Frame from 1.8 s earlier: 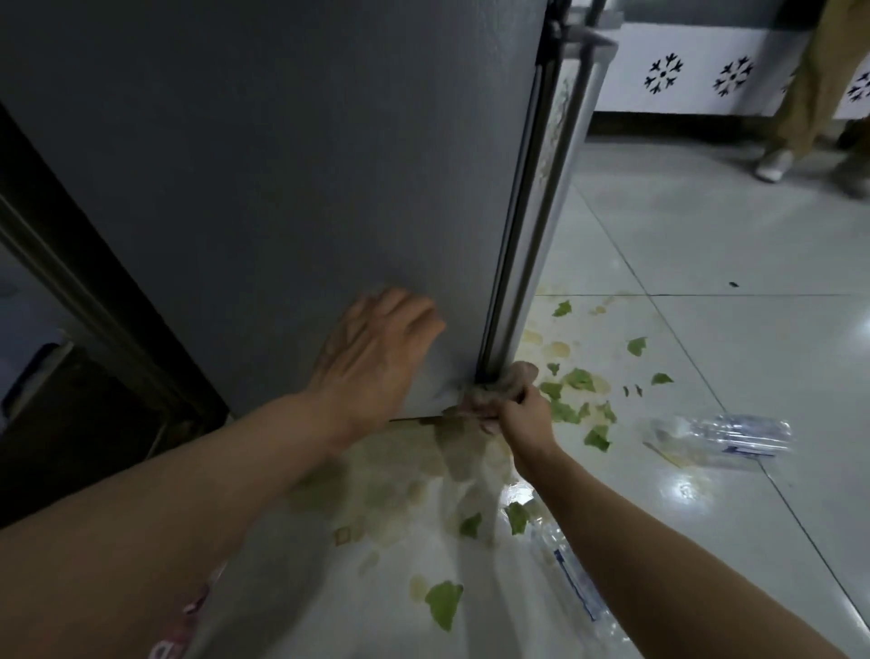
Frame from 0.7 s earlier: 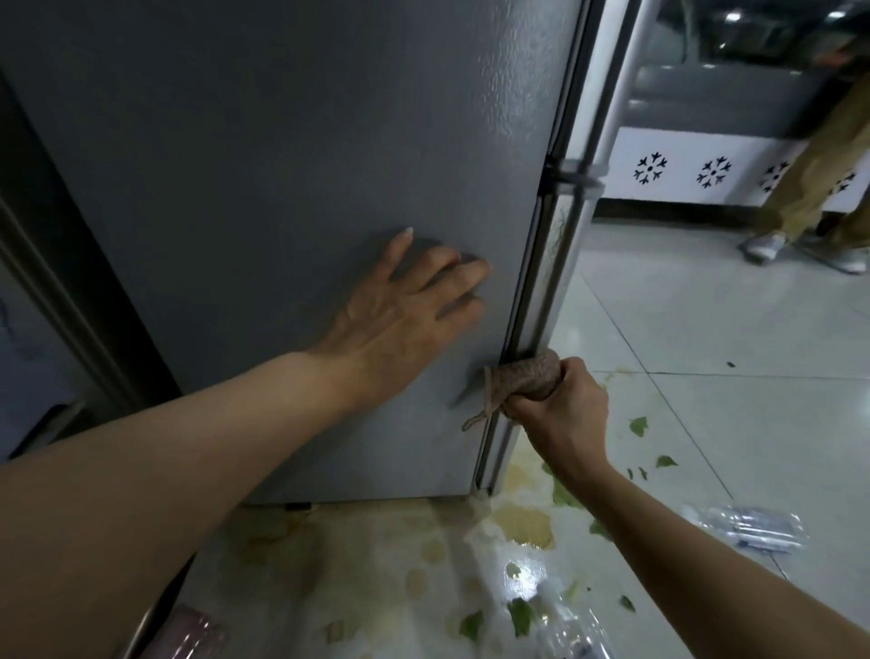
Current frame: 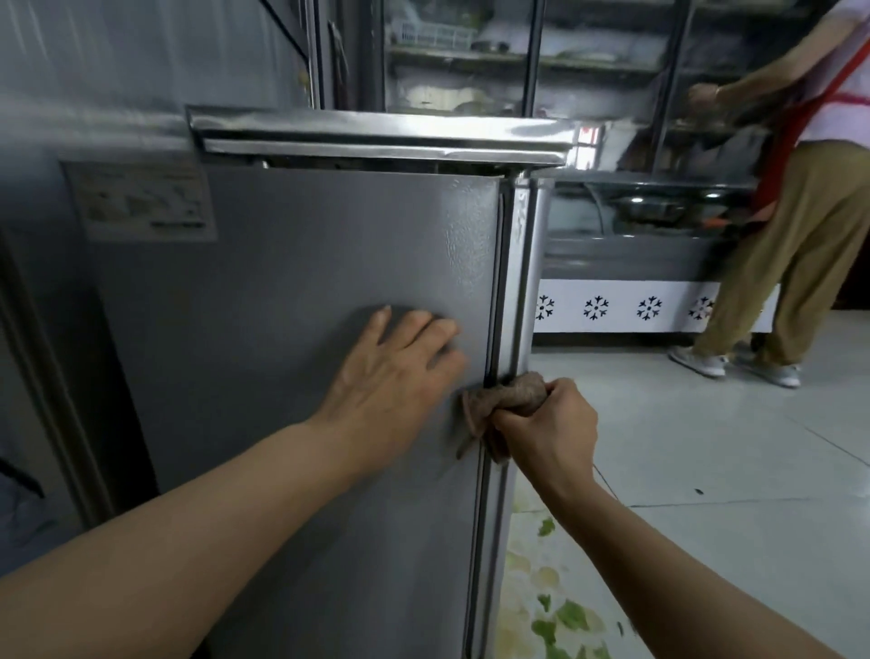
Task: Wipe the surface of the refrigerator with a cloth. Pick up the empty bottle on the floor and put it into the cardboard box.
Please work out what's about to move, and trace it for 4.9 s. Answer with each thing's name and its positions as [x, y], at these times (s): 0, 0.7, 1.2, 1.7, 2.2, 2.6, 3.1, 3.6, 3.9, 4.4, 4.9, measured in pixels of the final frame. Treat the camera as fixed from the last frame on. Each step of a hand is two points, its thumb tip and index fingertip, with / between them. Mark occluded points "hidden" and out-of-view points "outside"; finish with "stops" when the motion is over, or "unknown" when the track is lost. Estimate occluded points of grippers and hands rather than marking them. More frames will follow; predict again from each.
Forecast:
brown cloth: [500, 405] [508, 321] [523, 229] [519, 217] [592, 145] [638, 2] outside [556, 23] [521, 86] [518, 114] [518, 114]
left hand: [422, 378]/[448, 363] [423, 243]/[429, 171] [423, 220]/[430, 171] [432, 196]/[415, 173] [450, 117]/[431, 137] outside outside outside [493, 4]/[477, 8] outside outside
right hand: [495, 407]/[532, 397] [511, 302]/[536, 300] [520, 198]/[552, 179] [514, 176]/[531, 165] [622, 62]/[577, 48] outside outside outside [535, 26]/[525, 38] [556, 39]/[517, 44] outside

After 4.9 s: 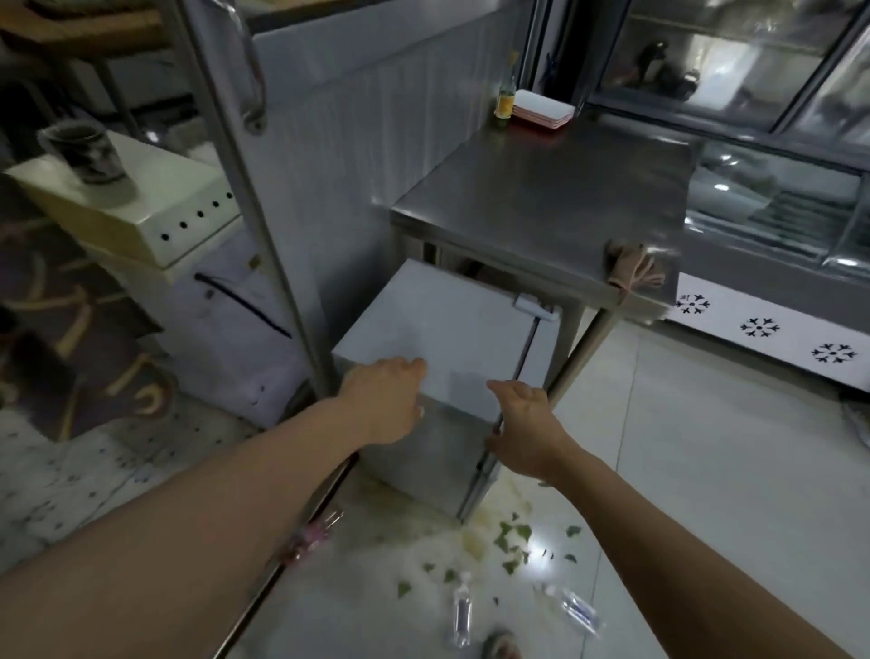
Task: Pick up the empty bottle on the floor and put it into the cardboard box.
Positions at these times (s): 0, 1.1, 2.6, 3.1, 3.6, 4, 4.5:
pink plastic bottle: [311, 538] [311, 538] [388, 554] [415, 569] [438, 565] [495, 568] [651, 621]
clear bottle with blue label: [462, 611] [462, 611] [462, 611] [461, 613] [485, 617] [553, 652] outside
left hand: [425, 401]/[420, 372] [297, 561]/[307, 526] [380, 575]/[377, 544] [406, 588]/[403, 555] [430, 590]/[425, 551] [484, 596]/[478, 548] [644, 655]/[612, 592]
right hand: [485, 435]/[492, 376] [371, 594]/[389, 552] [435, 631]/[459, 608] [448, 631]/[476, 622] [466, 638]/[505, 629] outside outside

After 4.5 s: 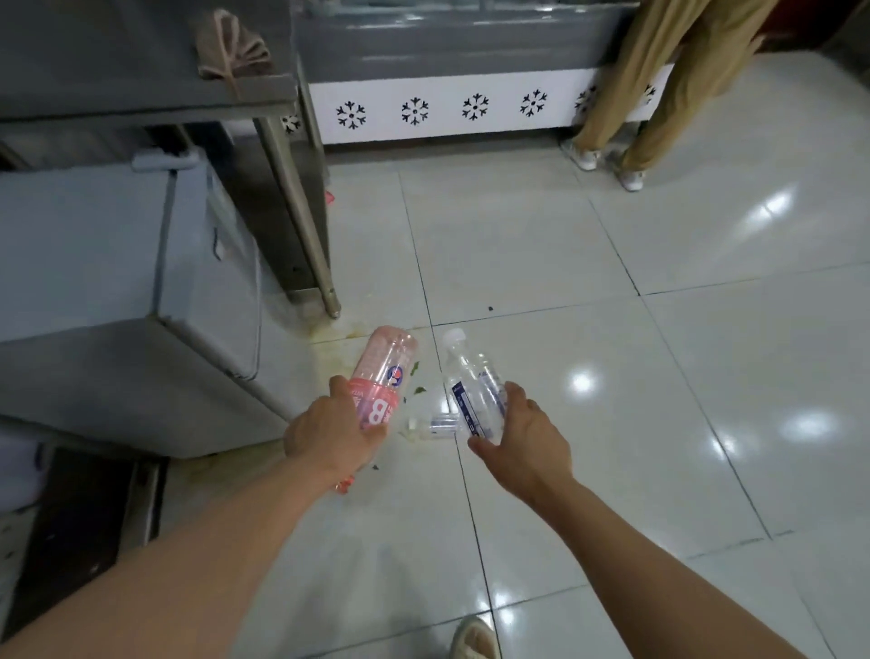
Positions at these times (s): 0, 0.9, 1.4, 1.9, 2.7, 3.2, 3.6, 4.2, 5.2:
pink plastic bottle: [375, 390] [422, 199] [448, 173] [407, 182] [381, 233] [354, 268] [357, 275] [367, 278] [356, 283]
clear bottle with blue label: [476, 390] [503, 155] [512, 99] [453, 123] [387, 189] [360, 235] [364, 248] stops
water bottle with red cap and red-white label: [329, 198] [329, 198] [329, 198] [329, 198] [329, 198] [329, 198] [329, 198] [325, 204] [353, 230]
left hand: [387, 422]/[346, 391] [447, 198]/[407, 197] [481, 156]/[443, 168] [430, 160]/[401, 176] [394, 210]/[379, 227] [368, 252]/[355, 268] [365, 257]/[354, 271] [352, 249]/[337, 254] [365, 264]/[347, 269]
right hand: [472, 430]/[503, 384] [511, 178]/[518, 149] [526, 119]/[519, 94] [466, 135]/[462, 121] [400, 193]/[393, 182] [372, 240]/[364, 229] [364, 241]/[356, 233] [337, 214]/[321, 193] [362, 229]/[358, 214]

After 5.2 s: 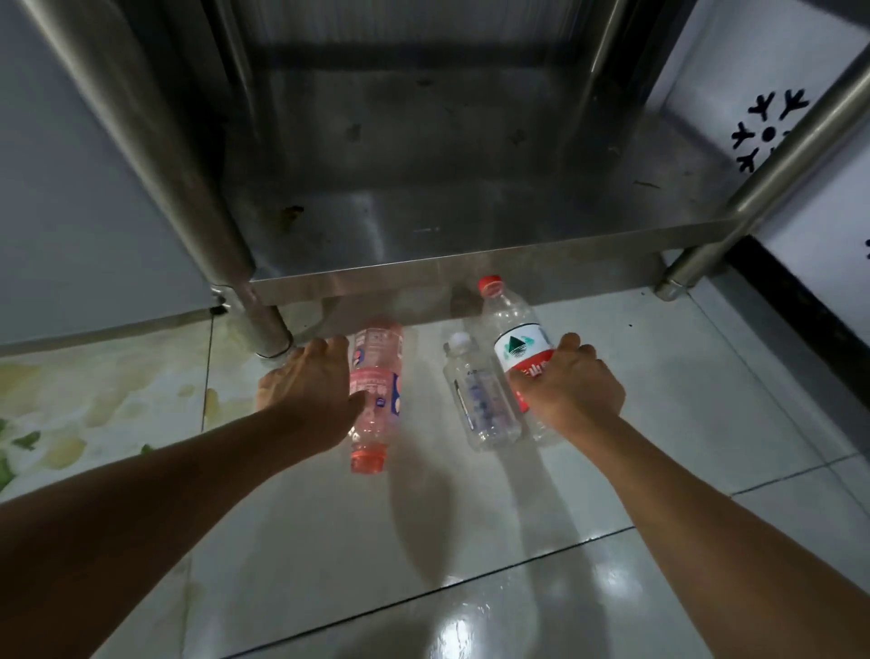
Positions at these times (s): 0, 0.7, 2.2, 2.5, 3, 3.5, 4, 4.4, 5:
pink plastic bottle: [374, 394] [374, 394] [374, 394] [374, 394] [356, 380] [371, 387] [297, 466] hidden hidden
clear bottle with blue label: outside outside outside [77, 518] [220, 449] [217, 430] outside hidden hidden
water bottle with red cap and red-white label: [523, 353] [402, 413] [438, 444] stops
left hand: [370, 385]/[342, 339] [181, 479]/[155, 420] outside [99, 551]/[47, 512] [231, 485]/[193, 439] [228, 471]/[189, 423] outside unknown
right hand: [513, 366]/[563, 347] [340, 468]/[385, 411] [91, 595]/[113, 513] [241, 549]/[264, 469] [321, 425]/[371, 381] [328, 417]/[391, 385] [118, 551]/[326, 439] unknown

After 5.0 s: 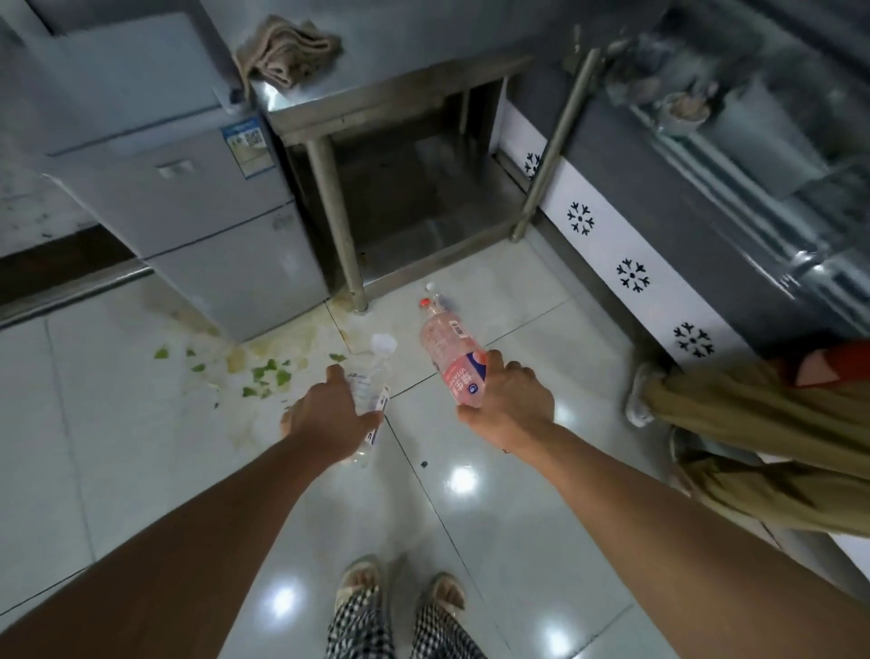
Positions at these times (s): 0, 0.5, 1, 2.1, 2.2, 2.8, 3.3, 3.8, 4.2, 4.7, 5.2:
pink plastic bottle: [462, 370] [564, 658] outside hidden hidden hidden hidden hidden outside outside outside
clear bottle with blue label: [367, 397] [410, 540] outside hidden hidden hidden hidden outside outside outside outside
left hand: [379, 409]/[341, 376] [426, 619]/[394, 536] outside unknown
right hand: [459, 398]/[488, 351] outside/[608, 616] outside unknown

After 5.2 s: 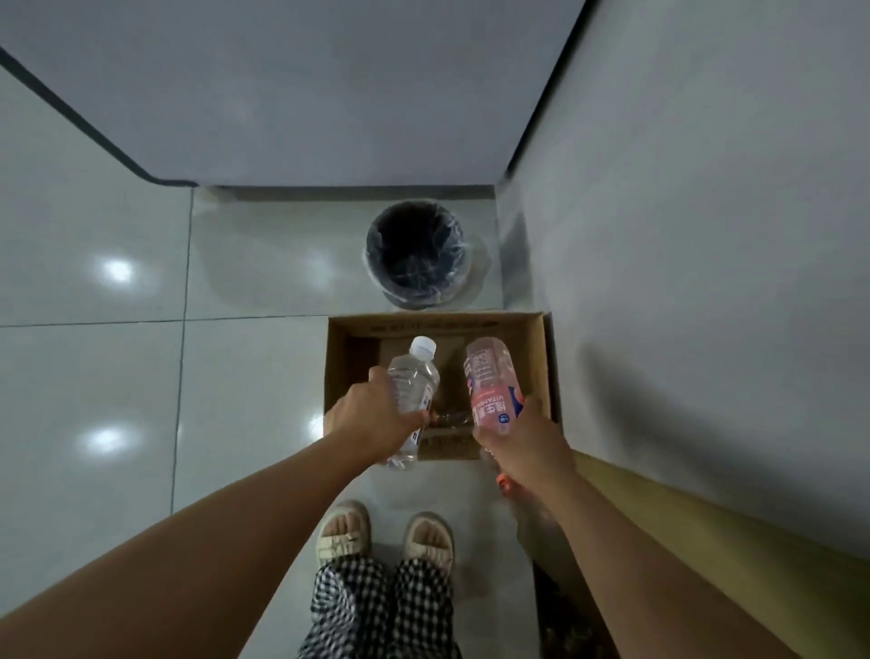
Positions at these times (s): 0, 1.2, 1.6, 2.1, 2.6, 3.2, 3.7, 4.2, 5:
pink plastic bottle: [496, 401] [452, 371] [453, 440] hidden hidden hidden hidden hidden hidden
clear bottle with blue label: [409, 394] [411, 369] [389, 382] [389, 382] hidden hidden hidden hidden hidden
left hand: [427, 410]/[385, 377] [407, 379]/[397, 356] [312, 313]/[296, 272] unknown
right hand: [472, 424]/[515, 404] [447, 400]/[459, 364] [394, 360]/[395, 299] unknown

